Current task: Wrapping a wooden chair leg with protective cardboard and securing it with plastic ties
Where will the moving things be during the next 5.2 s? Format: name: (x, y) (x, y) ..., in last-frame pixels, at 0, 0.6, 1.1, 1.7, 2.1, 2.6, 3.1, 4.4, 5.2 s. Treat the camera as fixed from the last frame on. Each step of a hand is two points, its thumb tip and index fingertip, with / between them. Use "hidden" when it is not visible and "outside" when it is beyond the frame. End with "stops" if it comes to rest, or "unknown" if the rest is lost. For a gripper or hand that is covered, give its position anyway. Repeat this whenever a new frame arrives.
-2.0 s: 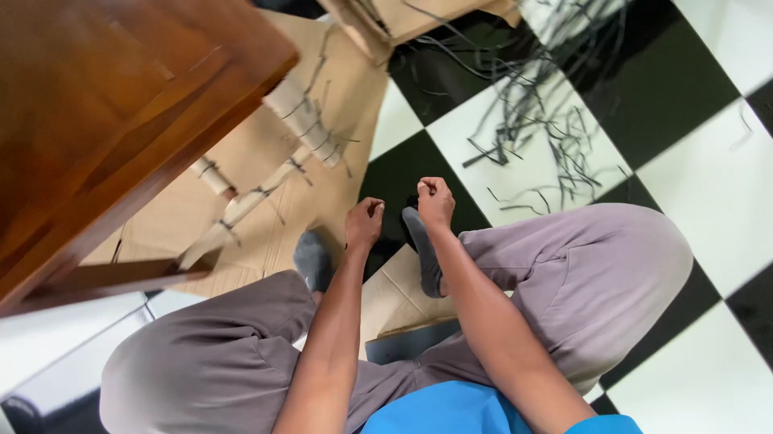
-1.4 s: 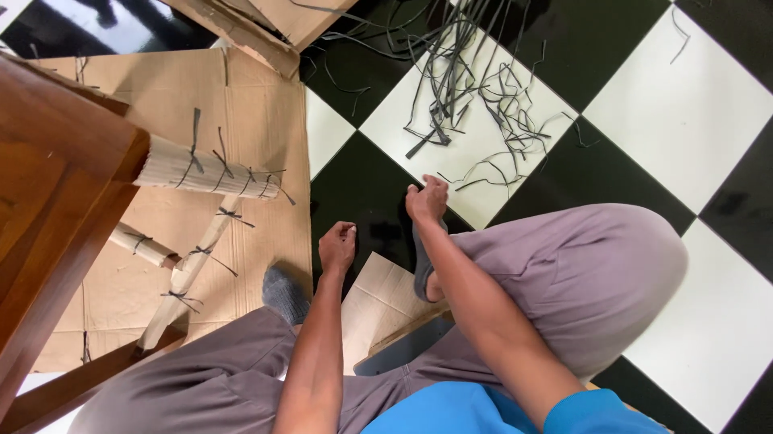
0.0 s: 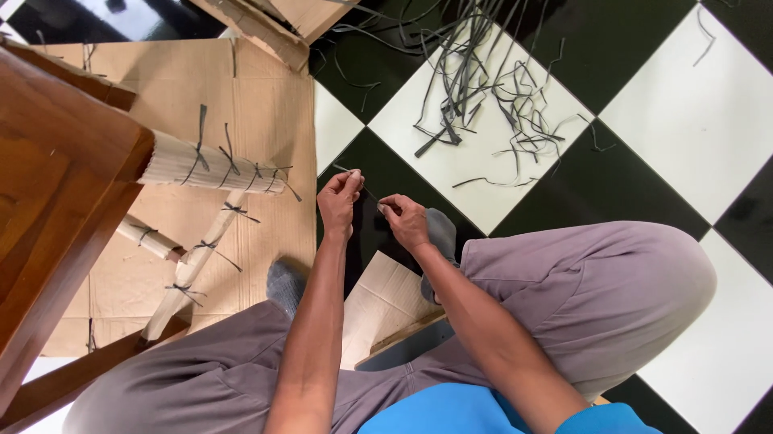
short black plastic tie: (367, 192) (351, 198) (333, 214) (259, 260) (242, 299) (211, 318) (184, 308) (162, 295) (134, 318)
left hand: (359, 175)/(358, 173) (333, 172)/(331, 172) (296, 195)/(296, 194) (253, 258)/(254, 257) (213, 298)/(217, 296) (193, 321)/(195, 319) (146, 300)/(143, 292) (120, 310)/(132, 313) (122, 335)/(125, 339)
right hand: (384, 205)/(382, 203) (373, 218)/(375, 218) (363, 229)/(361, 222) (266, 259)/(268, 262) (257, 295)/(262, 296) (216, 318)/(224, 316) (207, 305)/(221, 313) (195, 295)/(197, 295) (162, 305)/(164, 301)

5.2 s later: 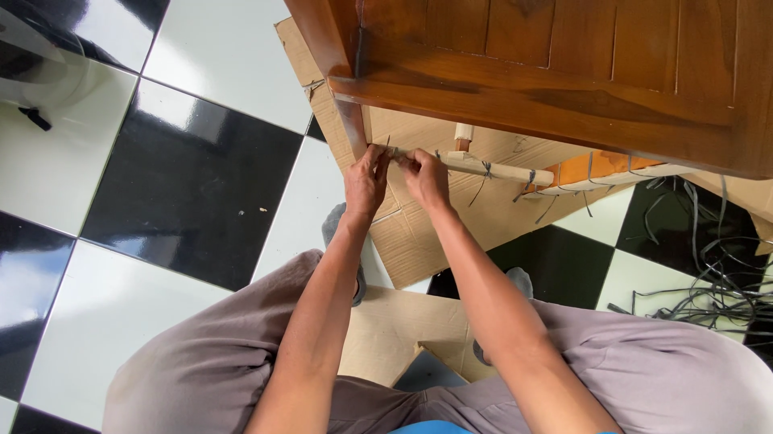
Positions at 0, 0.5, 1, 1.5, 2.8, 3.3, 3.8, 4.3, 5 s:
short black plastic tie: (391, 151) (394, 143) (403, 137) (395, 142) (391, 164) (392, 162) (392, 162) (395, 165) (394, 152)
left hand: (391, 154)/(386, 156) (395, 153)/(396, 149) (389, 151)/(397, 140) (389, 156)/(397, 143) (391, 175)/(390, 177) (396, 179)/(393, 178) (386, 182)/(383, 174) (390, 189)/(392, 183) (382, 156)/(395, 141)
right hand: (400, 163)/(399, 162) (402, 137)/(400, 140) (430, 138)/(428, 131) (403, 155)/(407, 143) (395, 186)/(388, 187) (399, 166)/(396, 172) (394, 163)/(395, 167) (395, 154)/(396, 154) (394, 159)/(394, 158)

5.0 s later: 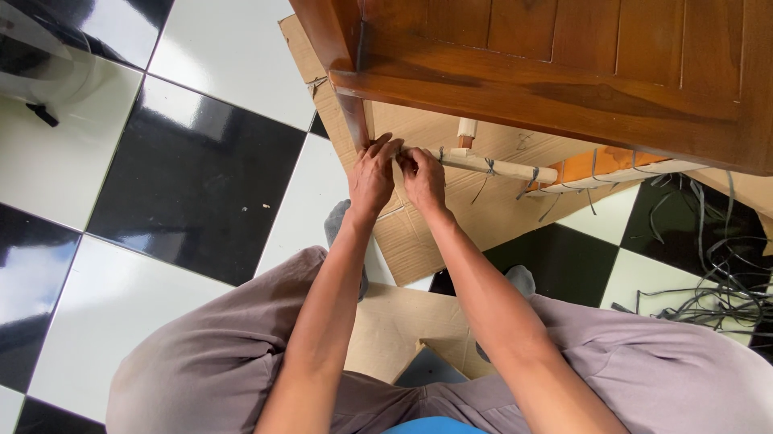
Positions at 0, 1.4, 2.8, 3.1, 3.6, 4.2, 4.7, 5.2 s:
left hand: (388, 156)/(402, 142) (398, 151)/(397, 150) (391, 141)/(390, 144) (389, 138)/(392, 142) (391, 143)/(393, 129) (393, 154)/(390, 134) (398, 152)/(399, 142) (400, 150)/(405, 147)
right hand: (400, 160)/(400, 158) (405, 161)/(399, 156) (404, 166)/(408, 164) (399, 175)/(403, 171) (400, 169)/(402, 161) (403, 171)/(401, 154) (403, 157)/(404, 154) (404, 157)/(403, 160)

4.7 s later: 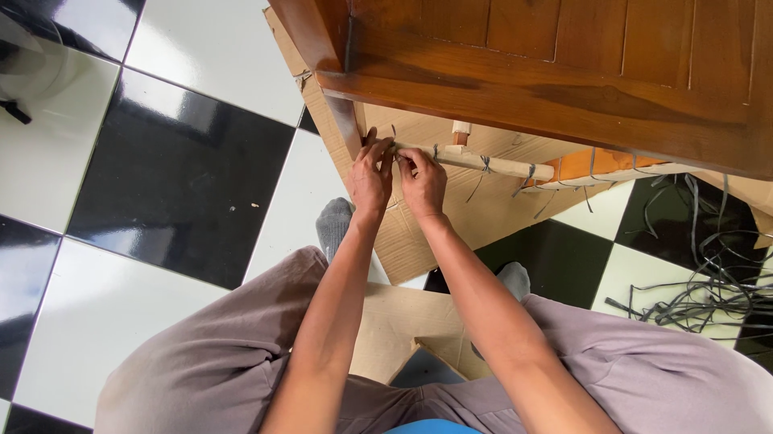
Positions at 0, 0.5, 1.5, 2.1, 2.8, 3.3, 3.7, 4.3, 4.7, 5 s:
left hand: (392, 151)/(393, 140) (394, 149)/(398, 146) (391, 152)/(390, 148) (385, 152)/(385, 142) (386, 157)/(386, 155) (378, 155)/(377, 157) (375, 155)/(374, 157) (376, 155)/(371, 157) (364, 154)/(364, 160) (335, 133)/(338, 135)
right hand: (397, 156)/(398, 154) (398, 156)/(396, 160) (396, 150)/(395, 146) (395, 156)/(395, 152) (396, 157)/(393, 154) (397, 162)/(396, 159) (406, 164)/(405, 161) (403, 175)/(405, 174) (407, 180)/(410, 178) (468, 151)/(466, 148)

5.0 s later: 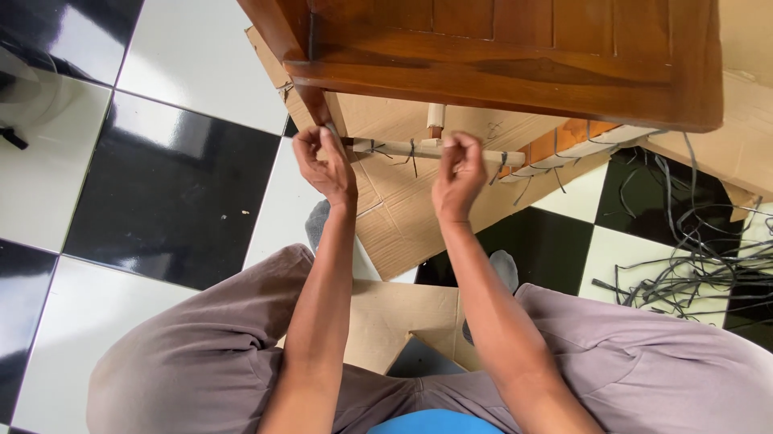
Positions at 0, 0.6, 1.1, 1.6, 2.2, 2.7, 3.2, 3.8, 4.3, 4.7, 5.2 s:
brown wooden chair: (489, 58) (464, 44) (437, 29) (392, 12) outside (313, 20) stops
folded brown cardboard sleeve: hidden hidden hidden hidden hidden (587, 41) (587, 41) (587, 41) (587, 45) (567, 46) (563, 63)
cardboard strip with blue-grey tape: hidden hidden hidden hidden hidden hidden hidden hidden hidden outside (599, 20)
large flat cardboard sheet: (423, 172) (423, 172) (433, 154) (431, 139) (436, 132) (399, 117) stops
left hand: (321, 128)/(323, 131) (260, 53)/(265, 12) (253, 49)/(248, 11) (265, 53)/(287, 59) (360, 148)/(321, 140) (491, 214)/(482, 193) (472, 229)/(477, 191) (458, 242)/(451, 215) (458, 232)/(467, 189) (461, 223)/(470, 177) (451, 228)/(457, 194)
right hand: (447, 138)/(445, 135) (673, 123)/(702, 99) (667, 72)/(673, 65) (683, 20)/(677, 19) (637, 35)/(641, 30) (608, 147)/(601, 143) (559, 129)/(568, 118) (590, 62)/(598, 50) (595, 68)/(601, 54) (579, 78)/(580, 70) (590, 42)/(591, 35)

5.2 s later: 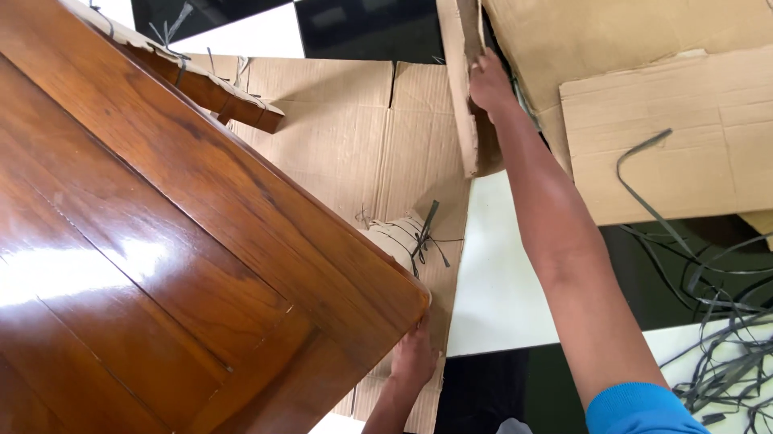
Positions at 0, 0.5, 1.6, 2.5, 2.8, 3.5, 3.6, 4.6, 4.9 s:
folded brown cardboard sleeve: (471, 87) (460, 139) (432, 399) outside outside outside outside outside outside
cardboard strip with blue-grey tape: (471, 42) (460, 53) (477, 353) (483, 402) stops
left hand: (434, 352)/(424, 308) (424, 350)/(418, 294) (426, 411)/(414, 375) outside outside outside outside outside outside
right hand: (478, 66)/(478, 52) (474, 138)/(475, 128) outside/(445, 428) outside outside outside outside outside (377, 426)/(377, 405)

